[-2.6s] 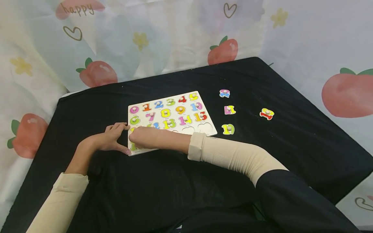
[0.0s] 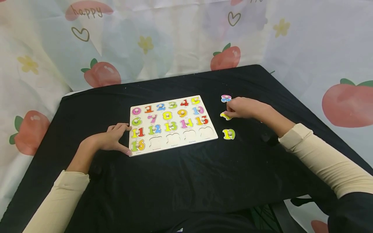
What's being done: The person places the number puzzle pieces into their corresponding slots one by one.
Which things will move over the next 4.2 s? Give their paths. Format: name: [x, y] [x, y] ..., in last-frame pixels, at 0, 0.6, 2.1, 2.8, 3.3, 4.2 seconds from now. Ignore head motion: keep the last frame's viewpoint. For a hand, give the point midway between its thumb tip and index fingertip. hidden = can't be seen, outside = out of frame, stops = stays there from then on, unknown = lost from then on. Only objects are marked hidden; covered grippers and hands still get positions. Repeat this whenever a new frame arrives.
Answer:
yellow and pink number 17 piece: [226, 116] [206, 127] [155, 143] stops
right hand: [234, 115] [216, 124] [162, 141] [167, 137] [208, 122] [273, 119]

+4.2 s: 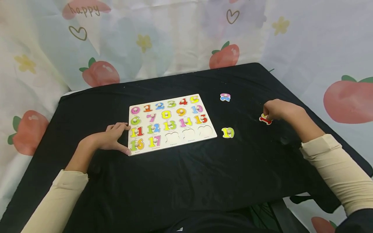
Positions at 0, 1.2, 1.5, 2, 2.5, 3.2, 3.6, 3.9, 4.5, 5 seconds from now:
red and yellow number 18 piece: [266, 119] [214, 124] [195, 132] [173, 138] stops
yellow and green number 19 piece: [228, 133] [228, 133] [228, 133] [228, 133] [228, 133] [228, 133] [227, 133] [226, 133] [189, 134] [189, 135]
right hand: [272, 117] [221, 123] [203, 132] [181, 138] [178, 139] [232, 123] [236, 133] [234, 132] [199, 135] [196, 135]

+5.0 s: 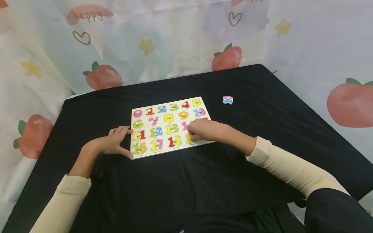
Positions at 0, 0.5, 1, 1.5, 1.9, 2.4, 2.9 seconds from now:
right hand: [198, 138] [201, 133] [233, 99] [235, 99] [234, 101] [233, 103] unknown

